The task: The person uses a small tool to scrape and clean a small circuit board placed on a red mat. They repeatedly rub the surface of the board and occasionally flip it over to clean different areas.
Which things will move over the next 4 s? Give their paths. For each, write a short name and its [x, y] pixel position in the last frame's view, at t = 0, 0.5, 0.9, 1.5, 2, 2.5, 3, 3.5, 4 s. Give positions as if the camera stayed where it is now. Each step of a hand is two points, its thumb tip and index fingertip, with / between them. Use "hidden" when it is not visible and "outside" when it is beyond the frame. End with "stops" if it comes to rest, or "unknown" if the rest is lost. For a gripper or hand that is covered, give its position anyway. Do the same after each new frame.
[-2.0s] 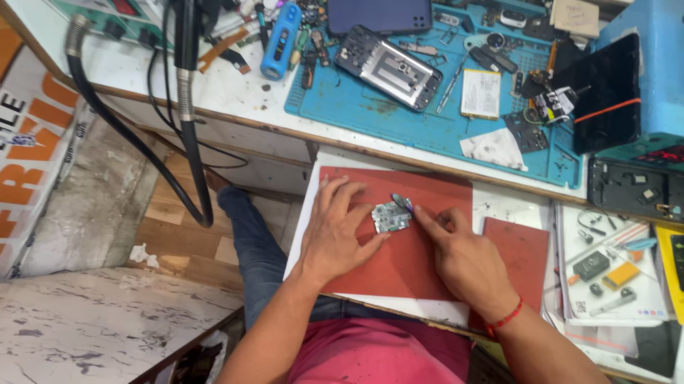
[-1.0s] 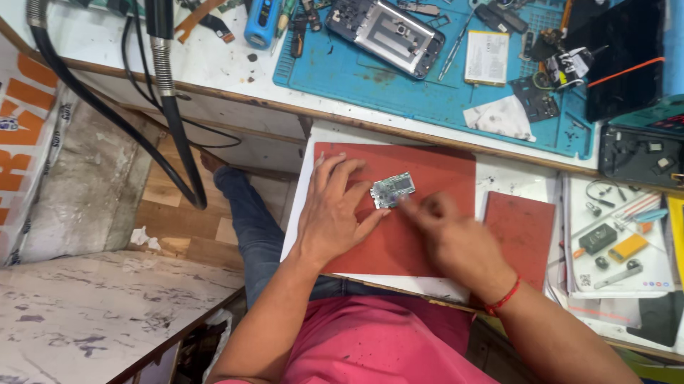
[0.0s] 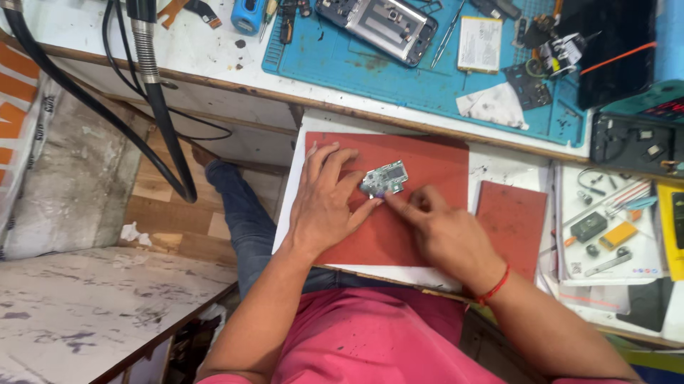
small purple cleaning brush: [377, 193] [381, 192] [398, 166] [395, 169] [397, 167] [386, 182] [378, 184] [391, 170] [401, 170]
left hand: [378, 204]/[362, 177] [377, 199]/[367, 169] [376, 196]/[366, 165] stops
right hand: [425, 215]/[394, 188] [428, 215]/[400, 185] [428, 205]/[403, 174] [427, 210]/[399, 179] [423, 211]/[402, 180] [429, 203]/[398, 177] [426, 209]/[394, 179] [426, 202]/[396, 174] [427, 219]/[407, 183]

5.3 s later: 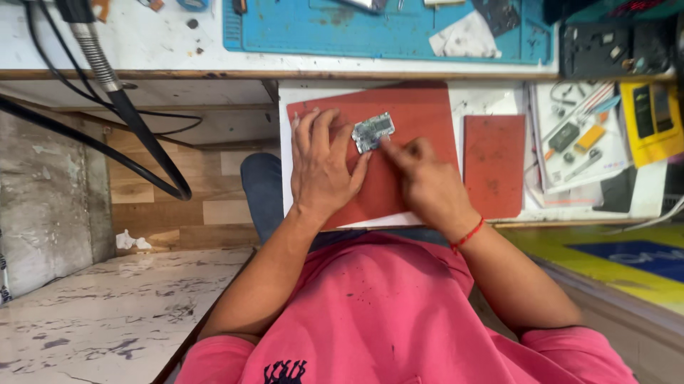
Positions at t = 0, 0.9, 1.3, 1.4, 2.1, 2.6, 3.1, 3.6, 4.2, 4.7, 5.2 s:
small purple cleaning brush: [375, 137] [368, 151] [370, 148] [367, 152] [370, 144] [369, 155] [365, 152] [377, 136] [374, 113] [386, 113] [373, 126]

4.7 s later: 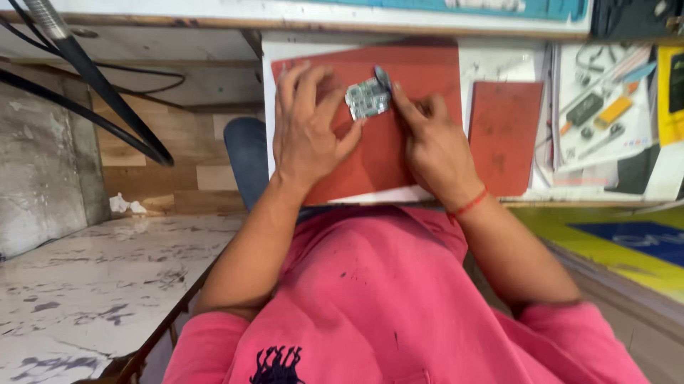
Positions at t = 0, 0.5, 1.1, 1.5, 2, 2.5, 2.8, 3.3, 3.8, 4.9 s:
small purple cleaning brush: [385, 80] [370, 94] [361, 115] [360, 118] [355, 119] [371, 89] [371, 93] [364, 110] [355, 115] [346, 95]
left hand: [358, 134]/[343, 101] [359, 132]/[340, 94] [354, 132]/[338, 80] [355, 133]/[343, 81] [354, 131]/[341, 77] [353, 130]/[330, 87] [353, 133]/[335, 94] stops
right hand: [410, 143]/[387, 106] [406, 138]/[379, 103] [397, 145]/[371, 115] [399, 144]/[373, 115] [387, 147]/[363, 121] [402, 141]/[372, 110] [400, 139]/[377, 106] [406, 141]/[377, 105] [397, 146]/[363, 113] [390, 151]/[361, 116]

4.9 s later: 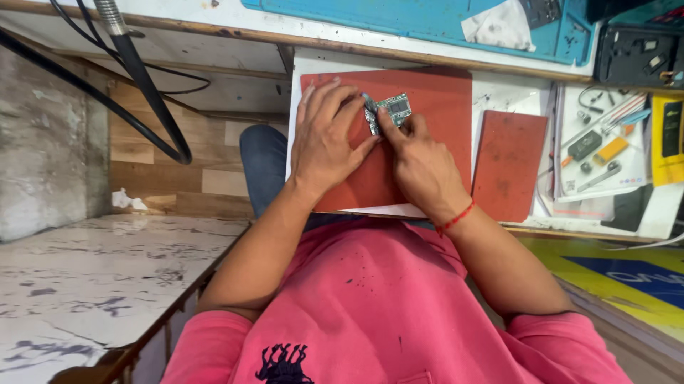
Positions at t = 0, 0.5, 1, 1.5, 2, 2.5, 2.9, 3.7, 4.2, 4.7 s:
small green circuit board: [388, 113] [387, 117] [388, 119] [388, 118] [392, 126] stops
small purple cleaning brush: [373, 106] [398, 106] [406, 107] [400, 102] [403, 132] [401, 127] [387, 136] stops
left hand: [375, 147]/[363, 106] [381, 144]/[365, 112] [380, 138]/[367, 110] [380, 137]/[369, 112] [381, 143]/[373, 105] [387, 145]/[370, 110] [387, 147]/[369, 115] [327, 132]/[332, 82] [319, 109]/[303, 66] [323, 113]/[309, 71]
right hand: [411, 162]/[385, 126] [426, 155]/[402, 121] [441, 148]/[418, 109] [437, 150]/[415, 115] [431, 162]/[408, 129] [433, 167]/[408, 131] [431, 168]/[403, 137] [415, 173]/[395, 142] [408, 169]/[392, 140] [407, 171]/[392, 143]

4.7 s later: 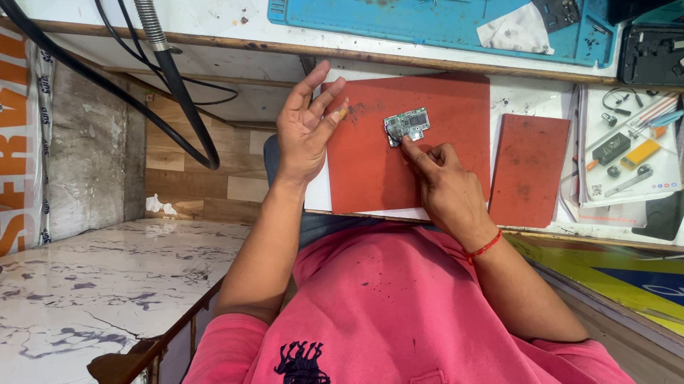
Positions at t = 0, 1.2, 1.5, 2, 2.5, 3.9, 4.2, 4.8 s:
small purple cleaning brush: [398, 132] [397, 139] [396, 135] [405, 134] [409, 126] [408, 132] [397, 136] [421, 106]
left hand: [337, 112]/[324, 71] [393, 151]/[387, 111] [392, 149]/[385, 108] [392, 151]/[386, 111] [392, 150]/[380, 115] [398, 143]/[385, 112] [394, 145]/[385, 111] [395, 149]/[383, 117]
right hand: [418, 169]/[404, 141] [438, 170]/[411, 137] [428, 163]/[408, 131] [433, 162]/[412, 131] [433, 164]/[410, 132] [431, 162]/[414, 124] [435, 163]/[412, 130] [442, 161]/[422, 125]

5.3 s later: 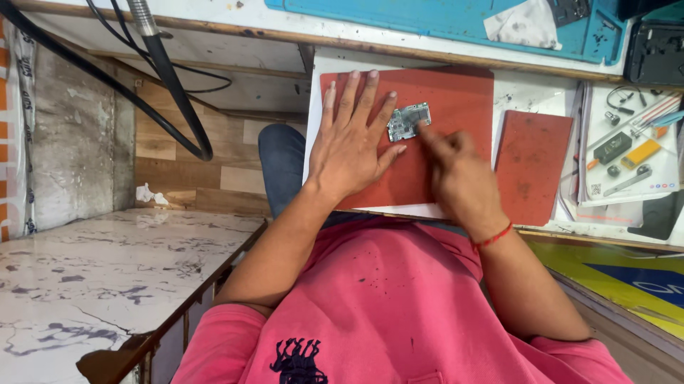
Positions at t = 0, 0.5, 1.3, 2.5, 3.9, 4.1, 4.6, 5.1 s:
small purple cleaning brush: [414, 119] [421, 121] [422, 109] [423, 109] [403, 135] [408, 130] [405, 127] [405, 125]
left hand: [405, 147]/[393, 91] [403, 141]/[399, 101] [403, 141]/[399, 100] [402, 141]/[398, 102] [399, 148]/[396, 109] [400, 147]/[397, 106] [399, 149]/[394, 108] [398, 148]/[390, 107]
right hand: [432, 154]/[418, 125] [447, 158]/[424, 126] [446, 157]/[423, 124] [443, 154]/[425, 123] [438, 166]/[416, 131] [442, 162]/[423, 127] [440, 158]/[422, 123] [437, 158]/[418, 126]

